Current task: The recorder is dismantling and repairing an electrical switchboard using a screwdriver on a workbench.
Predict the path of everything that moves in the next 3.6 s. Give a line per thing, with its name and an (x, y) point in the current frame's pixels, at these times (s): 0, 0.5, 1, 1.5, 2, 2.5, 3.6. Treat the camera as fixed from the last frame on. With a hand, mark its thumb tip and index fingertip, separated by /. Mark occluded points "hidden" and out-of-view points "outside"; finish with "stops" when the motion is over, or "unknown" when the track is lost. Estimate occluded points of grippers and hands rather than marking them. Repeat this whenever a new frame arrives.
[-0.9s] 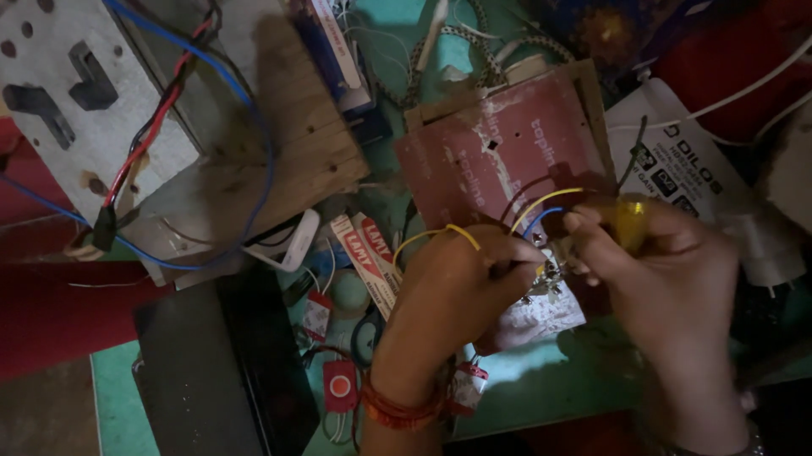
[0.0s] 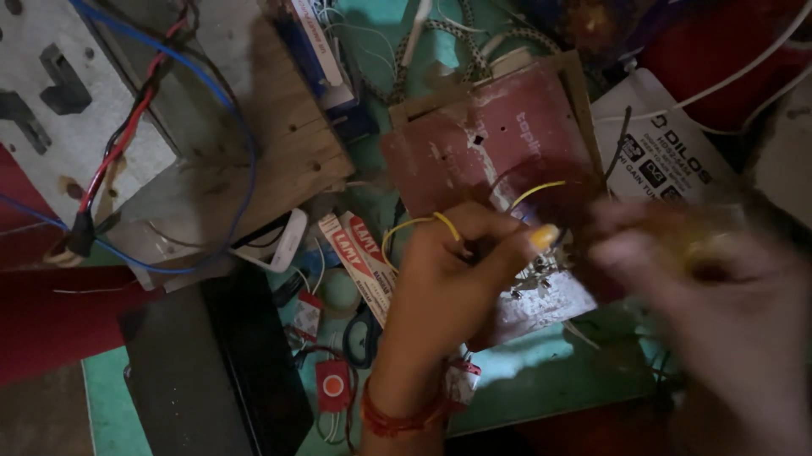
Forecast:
yellow-handled screwdriver: (704, 251) (672, 261) (662, 250) (648, 243) (657, 251) (658, 248) (692, 279)
left hand: (532, 238)/(527, 240) (536, 273)/(528, 269) (529, 272)/(522, 276) (526, 270)/(515, 279) (526, 271)/(514, 280) (526, 268)/(516, 278) (530, 272)/(520, 276)
right hand: (595, 266)/(595, 258) (772, 223)/(694, 222) (713, 212)/(672, 229) (673, 225)/(655, 221) (681, 227)/(671, 222) (687, 228)/(669, 227) (664, 276)/(634, 265)

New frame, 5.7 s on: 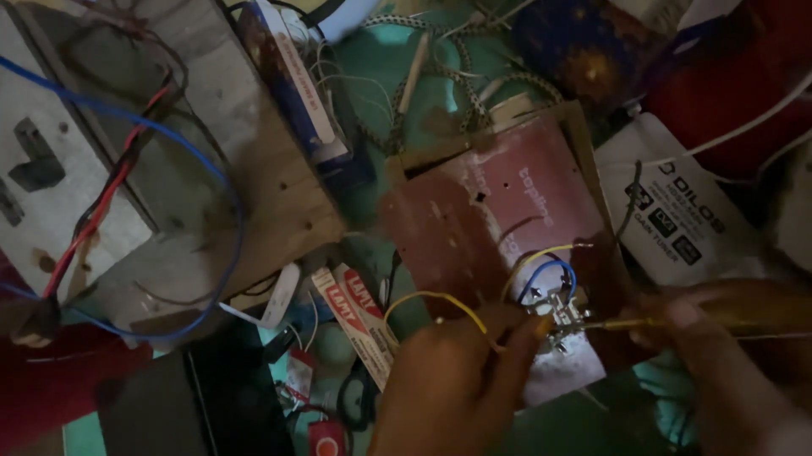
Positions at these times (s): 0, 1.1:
yellow-handled screwdriver: (685, 317) (740, 321)
right hand: (800, 307)/(776, 295) (714, 323)/(701, 307)

